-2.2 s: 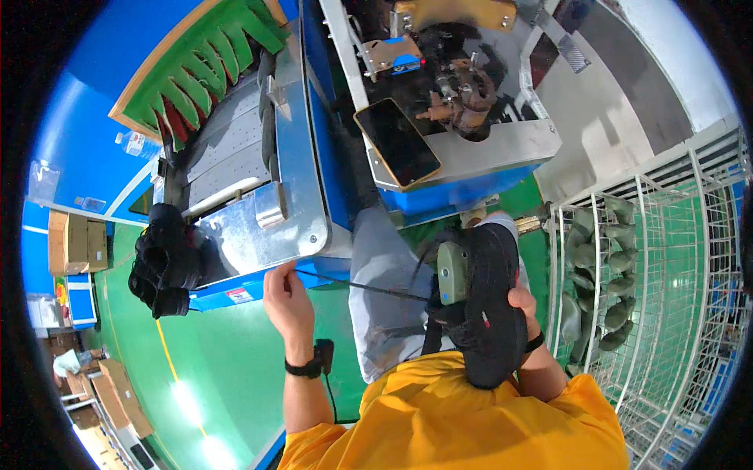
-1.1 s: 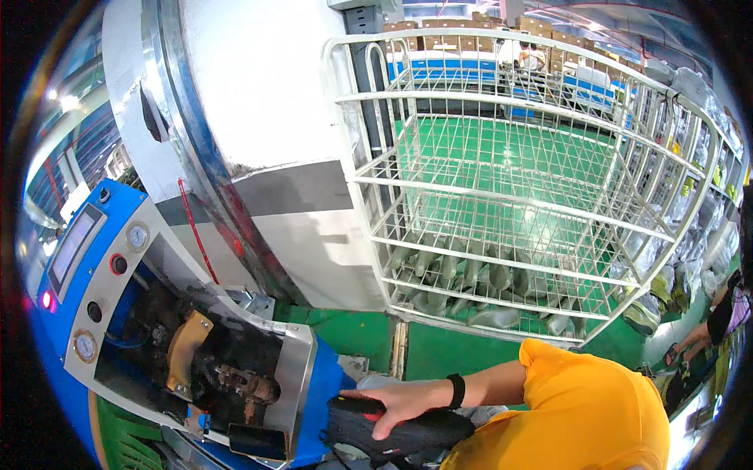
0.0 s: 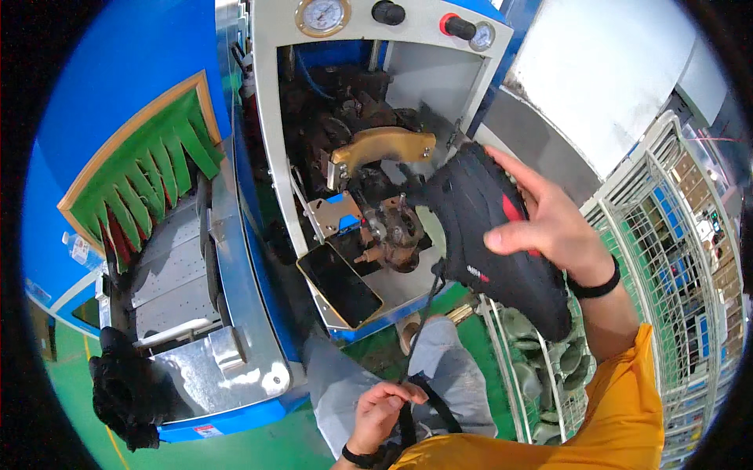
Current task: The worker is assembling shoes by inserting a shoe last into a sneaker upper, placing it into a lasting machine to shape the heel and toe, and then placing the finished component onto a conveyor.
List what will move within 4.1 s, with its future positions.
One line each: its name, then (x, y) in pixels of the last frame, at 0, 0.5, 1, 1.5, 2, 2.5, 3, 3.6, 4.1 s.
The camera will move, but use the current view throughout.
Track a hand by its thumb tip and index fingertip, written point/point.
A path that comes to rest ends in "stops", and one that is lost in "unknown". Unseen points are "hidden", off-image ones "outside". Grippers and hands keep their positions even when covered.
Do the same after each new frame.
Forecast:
black sneaker with red accent: (494, 241) (441, 199) (430, 189) (475, 282) (442, 402) (418, 400) (409, 388) (439, 386) (414, 393)
green shoe last: hidden hidden hidden (489, 205) (459, 244) (552, 318) (608, 402) (600, 390) (621, 395)
left hand: (398, 400)/(409, 397) (388, 365)/(402, 363) (377, 361)/(396, 362) (383, 385)/(398, 365) (476, 334)/(465, 331) (367, 373)/(362, 362) (383, 405)/(379, 391) (412, 404)/(402, 389) (341, 404)/(334, 390)
right hand: (492, 238)/(486, 156) (398, 186)/(401, 125) (402, 183)/(411, 108) (477, 330)/(500, 289) (450, 314)/(436, 260) (493, 368)/(508, 304) (564, 410)/(577, 418) (567, 402)/(577, 403) (527, 354)/(537, 347)

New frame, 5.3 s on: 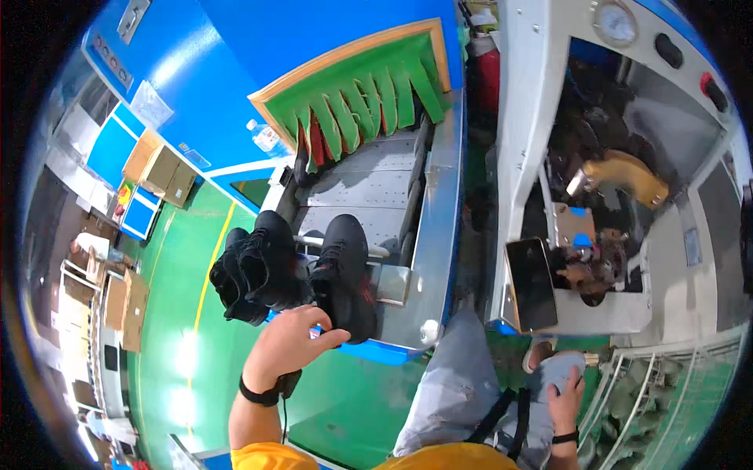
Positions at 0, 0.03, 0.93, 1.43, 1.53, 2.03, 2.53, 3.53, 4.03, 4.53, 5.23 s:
black sneaker with red accent: (304, 167) (304, 167) (323, 166) (317, 187) (325, 211) (593, 453) (522, 444) (544, 441) (549, 448) (548, 453) (658, 352)
green shoe last: hidden hidden hidden (355, 130) (343, 133) (600, 397) (573, 395) (535, 389) hidden hidden (644, 327)
left hand: (340, 327)/(325, 324) (332, 324)/(318, 322) (323, 181)/(314, 181) (257, 215)/(283, 204) (244, 262)/(282, 240) (519, 406)/(521, 375) (499, 383)/(495, 358) (429, 365)/(429, 357) (511, 391)/(496, 385) (454, 406)/(479, 389) (485, 419)/(494, 434)
right hand: (553, 390)/(580, 368) (551, 390)/(578, 367) (543, 390)/(571, 368) (539, 390)/(569, 372) (540, 392)/(569, 376) (592, 441)/(602, 377) (526, 409)/(516, 384) (552, 413)/(534, 400) (537, 429)/(549, 379) (539, 428)/(569, 378) (654, 359)/(702, 266)

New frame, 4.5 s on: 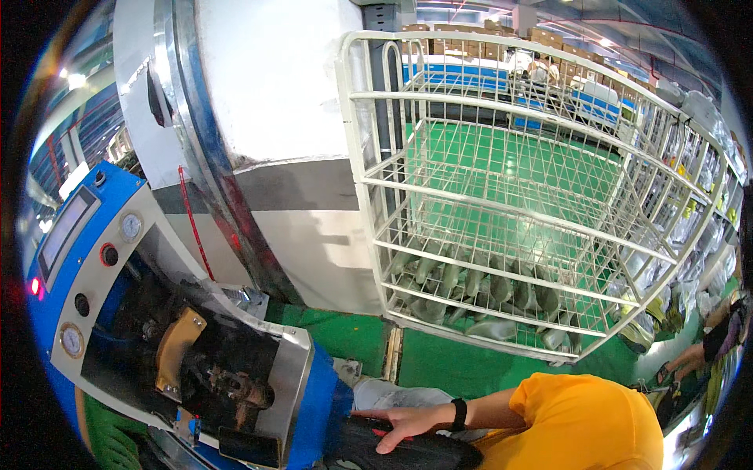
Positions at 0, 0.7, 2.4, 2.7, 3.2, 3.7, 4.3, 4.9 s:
black sneaker with red accent: (400, 446) (260, 389) (316, 380) (400, 437) (417, 458) (400, 460) (399, 431) (405, 435)
green shoe last: hidden (184, 446) (177, 432) (177, 432) (179, 443) (421, 346) (568, 298) (563, 291)
left hand: outside outside outside/(365, 457) (376, 462)/(392, 440) outside/(401, 468) outside (377, 412)/(378, 411) (379, 436)/(373, 426)
right hand: (382, 449)/(349, 412) (255, 400)/(210, 322) (339, 407)/(321, 327) (432, 440)/(359, 412) (209, 387)/(201, 388) (450, 381)/(429, 347) (567, 306)/(572, 294) (576, 308)/(579, 299)

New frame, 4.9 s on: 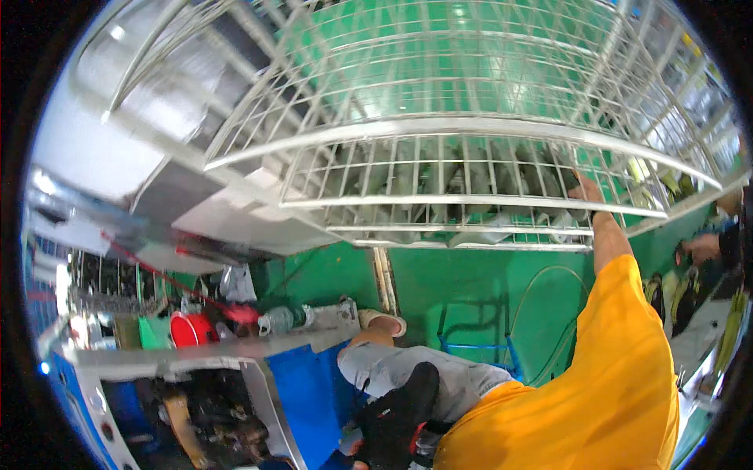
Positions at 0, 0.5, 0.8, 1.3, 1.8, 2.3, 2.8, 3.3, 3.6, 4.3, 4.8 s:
black sneaker with red accent: (398, 421) outside outside outside outside hidden hidden hidden hidden hidden hidden
green shoe last: (562, 174) hidden hidden hidden hidden hidden hidden hidden (566, 205) stops
left hand: (369, 434)/(366, 414) outside outside outside outside unknown
right hand: (580, 195)/(583, 183) (473, 228)/(480, 213) (356, 362)/(341, 353) (355, 362)/(342, 351) (341, 364)/(328, 347) (341, 366)/(329, 346) (370, 354)/(342, 345) (372, 392)/(349, 373) (366, 388)/(347, 368) (371, 385)/(346, 370) (369, 382)/(348, 367)

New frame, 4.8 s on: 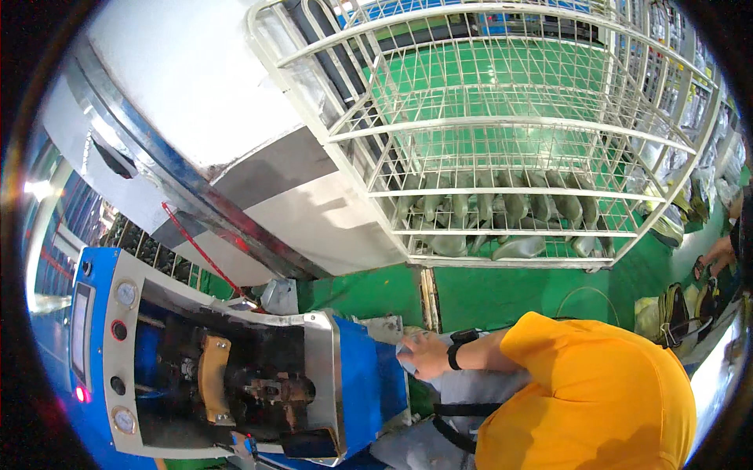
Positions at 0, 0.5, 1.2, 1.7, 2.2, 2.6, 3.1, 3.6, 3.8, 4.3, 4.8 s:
black sneaker with yellow sticker: hidden hidden (429, 417) (488, 406) (481, 391) (485, 385) (492, 381) (496, 368) (477, 379) (464, 385) (452, 386)
green shoe last: hidden hidden hidden hidden (449, 444) (436, 442) (435, 429) (422, 418) (411, 426) hidden hidden
left hand: outside outside (391, 461)/(396, 439) (427, 460)/(424, 457) (427, 460)/(434, 461) (425, 458)/(422, 455) (426, 458)/(406, 452) outside outside (432, 431)/(435, 436) (406, 443)/(410, 442)
right hand: (419, 373)/(399, 357) outside (442, 418)/(407, 413) (454, 402)/(452, 417) (450, 406)/(434, 407) (436, 396)/(421, 414) (449, 388)/(428, 406) (440, 372)/(415, 395) (434, 389)/(409, 396) (460, 425)/(400, 380) (453, 439)/(389, 398)

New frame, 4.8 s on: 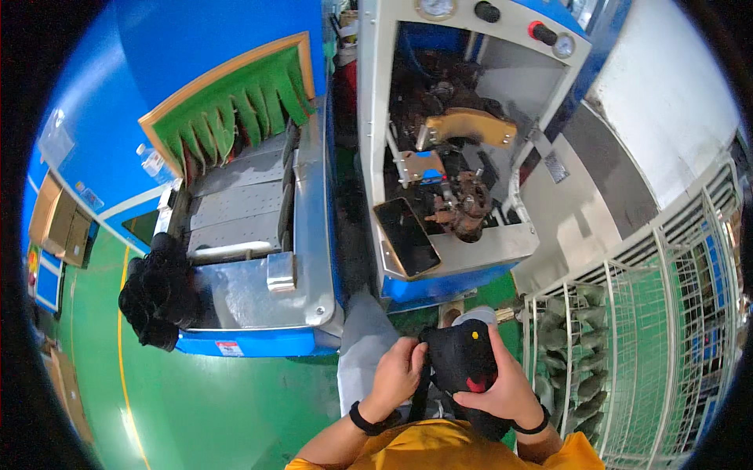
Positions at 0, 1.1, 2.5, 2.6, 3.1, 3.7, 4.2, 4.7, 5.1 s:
black sneaker with yellow sticker: (465, 370) (496, 344) (545, 271) (551, 236) (523, 186) (510, 165) (552, 248) (468, 378) (462, 389)
green shoe last: hidden hidden (506, 238) (509, 205) hidden hidden (504, 182) (504, 182) (539, 248)
left hand: (422, 345)/(417, 346) (459, 330)/(446, 284) (472, 312)/(480, 291) (489, 313)/(496, 292) (482, 289)/(491, 288) (481, 299)/(488, 296) (481, 328)/(487, 313) (460, 387)/(450, 372) (439, 411)/(430, 394)
right hand: (459, 396)/(492, 325) (501, 384)/(520, 290) (558, 273)/(565, 218) (559, 241)/(581, 175) (493, 169)/(502, 116) (491, 155)/(501, 91) (536, 297)/(574, 250) (544, 255)/(522, 223) (523, 308)/(539, 244)

